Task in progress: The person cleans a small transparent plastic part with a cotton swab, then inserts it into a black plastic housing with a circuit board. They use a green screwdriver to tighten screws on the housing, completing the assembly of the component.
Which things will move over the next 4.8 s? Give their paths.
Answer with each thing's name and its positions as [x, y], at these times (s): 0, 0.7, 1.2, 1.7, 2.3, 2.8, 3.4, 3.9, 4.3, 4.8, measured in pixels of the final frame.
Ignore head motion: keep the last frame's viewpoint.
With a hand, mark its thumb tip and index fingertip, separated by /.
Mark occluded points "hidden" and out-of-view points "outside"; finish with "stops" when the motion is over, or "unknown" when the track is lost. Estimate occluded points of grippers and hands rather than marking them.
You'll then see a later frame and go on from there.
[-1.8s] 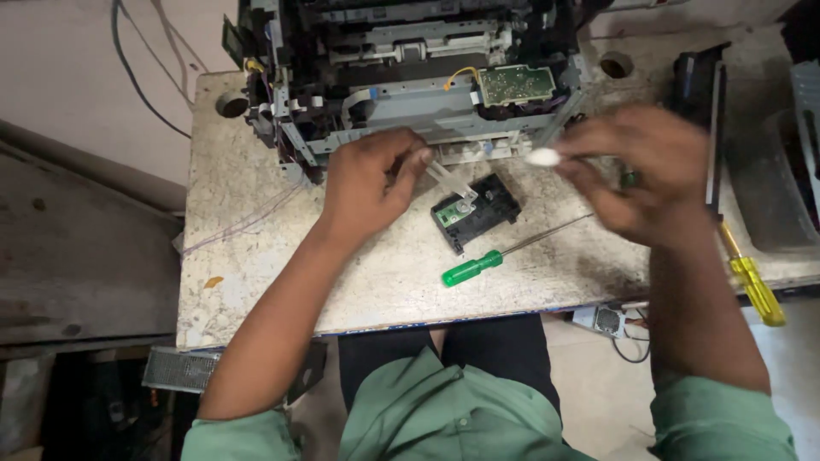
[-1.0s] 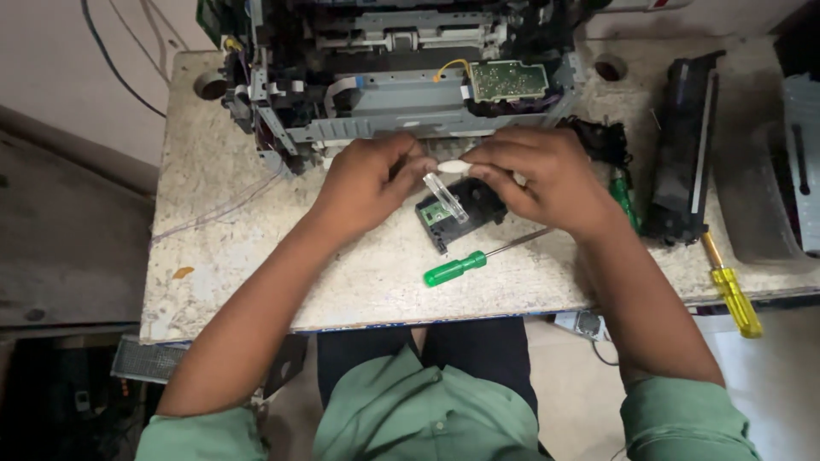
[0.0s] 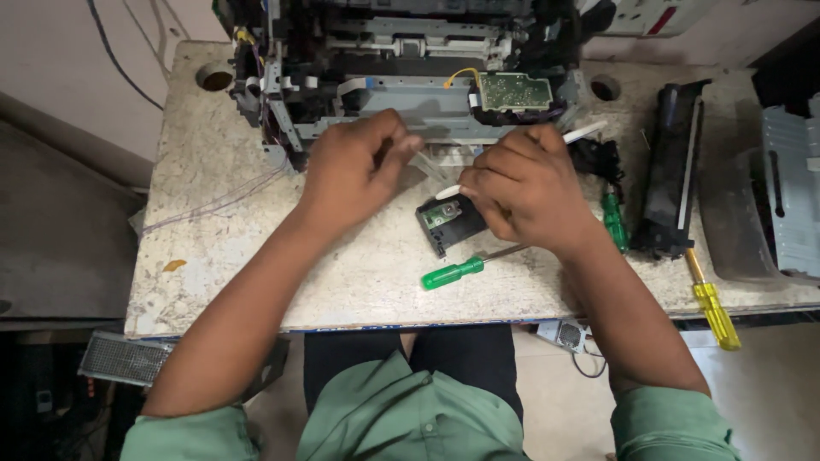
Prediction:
transparent plastic strip: [430, 166] [432, 159] [433, 153] [457, 152] [453, 152] [455, 157] [447, 154] [444, 157] [448, 149] [443, 162]
white cleaning swab brush: [520, 160] [515, 163] [510, 171] [526, 169] [538, 155] [527, 162] [533, 160] [524, 164] [544, 156] [506, 175]
left hand: [420, 147]/[404, 162] [443, 176]/[425, 181] [398, 134]/[399, 142] [429, 163]/[431, 142] [419, 151]/[426, 134] [432, 164]/[437, 156] [414, 148]/[424, 143] [419, 154]/[427, 146] [398, 145]/[408, 127] [428, 175]/[438, 153]
right hand: [471, 190]/[468, 181] [465, 194]/[465, 185] [475, 189]/[486, 156] [504, 160]/[495, 139] [497, 155]/[506, 145] [475, 169]/[488, 162] [478, 167]/[491, 161] [472, 171]/[482, 162] [490, 161]/[505, 152] [460, 197]/[459, 161]

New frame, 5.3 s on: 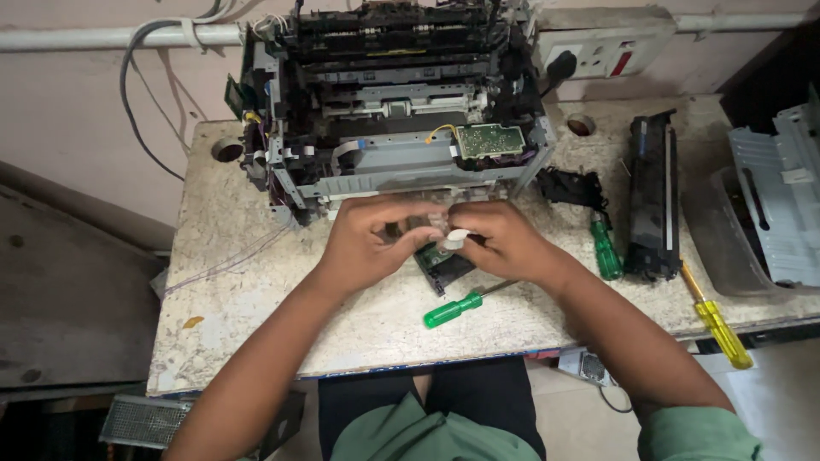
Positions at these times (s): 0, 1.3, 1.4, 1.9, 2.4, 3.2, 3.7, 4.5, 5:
transparent plastic strip: [439, 223] [442, 236] [435, 228] [440, 230] [436, 204] [433, 205] [421, 213] [431, 232] [424, 226]
white cleaning swab brush: [466, 237] [501, 195] [495, 200] [498, 206] [502, 214] [516, 229] [503, 220] [500, 205] [501, 207]
left hand: [436, 237]/[443, 207] [434, 222]/[438, 216] [423, 212]/[429, 207] [428, 214]/[432, 207] [412, 195]/[416, 190] [431, 216]/[432, 209] [417, 210]/[420, 212] [427, 225]/[423, 229] [422, 215]/[422, 224]
right hand: [459, 244]/[448, 233] [466, 219]/[465, 207] [463, 222]/[463, 210] [462, 227]/[466, 217] [459, 236]/[465, 206] [459, 228]/[481, 239] [458, 250]/[471, 225] [467, 217]/[462, 213] [467, 221]/[462, 217]

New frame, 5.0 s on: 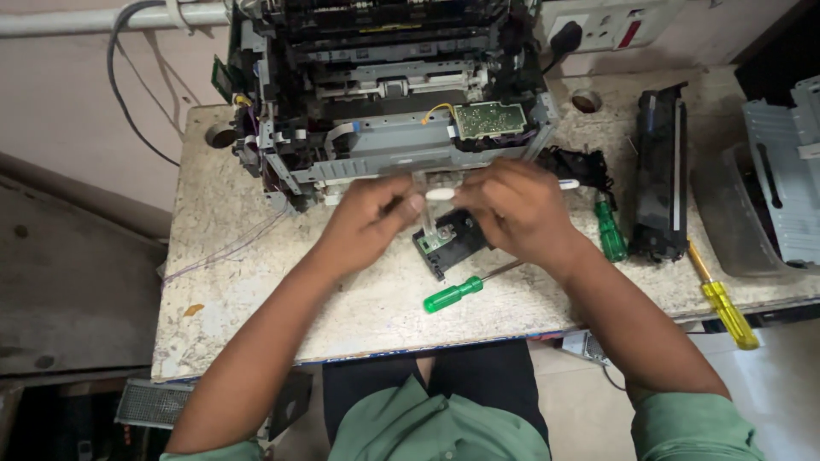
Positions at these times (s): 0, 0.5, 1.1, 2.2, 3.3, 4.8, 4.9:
transparent plastic strip: [424, 210] [421, 200] [424, 203] [426, 215] [434, 210] [429, 192] [427, 190]
white cleaning swab brush: [502, 190] [500, 191] [503, 190] [497, 206] [507, 194] [510, 177] [507, 173]
left hand: [421, 199]/[421, 208] [420, 195]/[421, 207] [423, 196]/[420, 209] [425, 203]/[414, 207] [435, 225]/[424, 214] [430, 207]/[439, 176] [429, 202]/[439, 179]
right hand: [467, 204]/[462, 200] [464, 209]/[463, 205] [461, 206]/[474, 208] [456, 244]/[464, 236] [456, 222]/[469, 211] [484, 169]/[481, 158] [485, 167]/[484, 155]

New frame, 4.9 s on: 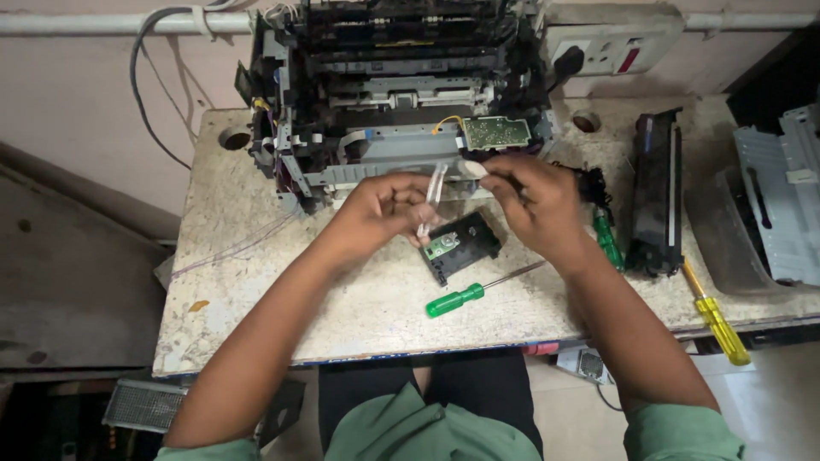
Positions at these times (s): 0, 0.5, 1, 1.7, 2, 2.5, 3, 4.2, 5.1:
transparent plastic strip: [432, 199] [430, 204] [439, 211] [441, 217] [441, 220] [440, 220] [440, 227] [439, 233] [435, 226]
white cleaning swab brush: [510, 186] [524, 175] [523, 175] [523, 178] [523, 178] [526, 165] [509, 169] [495, 206] [501, 231]
left hand: [434, 210]/[444, 188] [428, 203]/[447, 181] [435, 255]/[449, 179] [440, 279]/[454, 171] [437, 282]/[453, 174] [436, 277]/[453, 176] [437, 284]/[458, 185] [432, 286]/[455, 194] [431, 275]/[446, 182]
right hand: [488, 178]/[488, 167] [487, 188]/[476, 183] [491, 192]/[477, 185] [484, 200]/[475, 190] [485, 200]/[474, 192] [486, 189]/[475, 191] [474, 202]/[465, 208] [483, 233]/[464, 239] [478, 246]/[459, 243]

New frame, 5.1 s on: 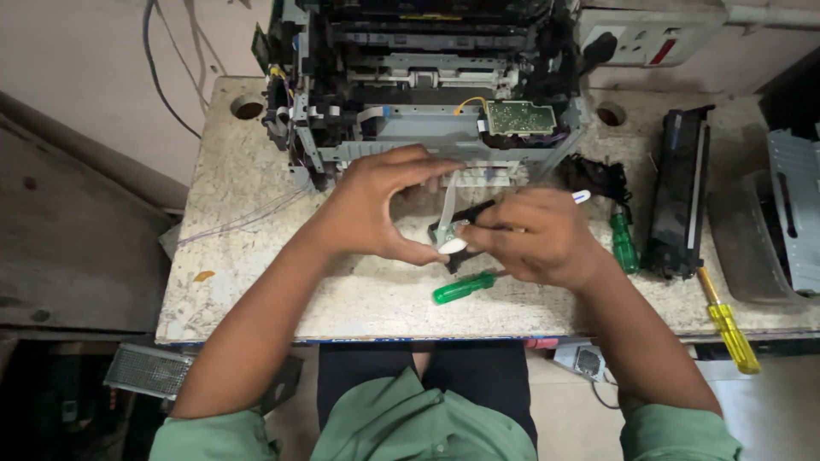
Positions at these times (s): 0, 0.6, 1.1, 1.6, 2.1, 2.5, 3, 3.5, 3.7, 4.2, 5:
transparent plastic strip: [447, 211] [455, 214] [452, 210] [447, 210] [455, 234] [453, 229] [452, 228] [452, 237] [456, 225] [452, 231] [431, 227]
white cleaning swab brush: [515, 222] [529, 202] [513, 216] [525, 200] [526, 199] [533, 195] [538, 186] [531, 190] [508, 225] [505, 232] [552, 205]
left hand: [439, 261]/[462, 167] [447, 259]/[466, 170] [443, 257]/[460, 168] [441, 261]/[454, 174] [443, 276]/[465, 194] [444, 268]/[458, 181] [444, 273]/[458, 188] [442, 280]/[459, 197] [445, 278]/[460, 192] [437, 274]/[458, 193] [419, 272]/[435, 201]
right hand: [489, 235]/[471, 231] [491, 207]/[476, 208] [481, 226]/[480, 219] [478, 216]/[482, 208] [475, 218]/[474, 208] [482, 212]/[484, 204] [485, 209]/[493, 202] [485, 214]/[481, 206] [477, 246]/[471, 236] [477, 256]/[470, 246] [537, 209]/[542, 193]

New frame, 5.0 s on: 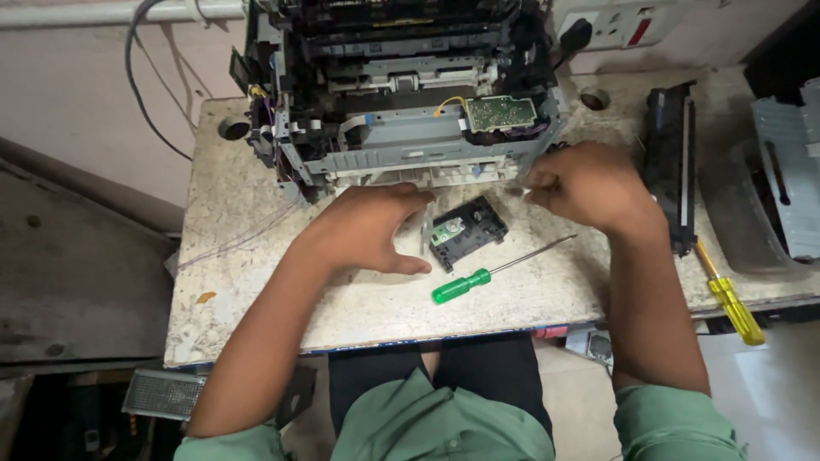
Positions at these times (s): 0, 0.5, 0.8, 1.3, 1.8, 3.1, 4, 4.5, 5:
transparent plastic strip: [427, 228] [441, 232] [450, 239] [470, 234] [465, 240] [465, 205] [467, 202] [470, 194] [466, 190]
white cleaning swab brush: [545, 195] [528, 192] [613, 210] [613, 210] [613, 210] [613, 210] [613, 210] hidden hidden
left hand: [418, 274]/[428, 202] [435, 279]/[444, 202] [440, 283]/[463, 213] [436, 276]/[460, 199] [423, 271]/[445, 218] [434, 210]/[429, 208] [434, 203]/[430, 206] [436, 203]/[432, 207] [428, 192]/[419, 202]
right hand: [530, 200]/[534, 183] [511, 178]/[524, 164] [477, 249]/[472, 213] [491, 243]/[482, 222] [491, 245]/[480, 226] [504, 216]/[484, 185] [515, 206]/[507, 192] [516, 188]/[513, 175] [513, 193]/[507, 167]

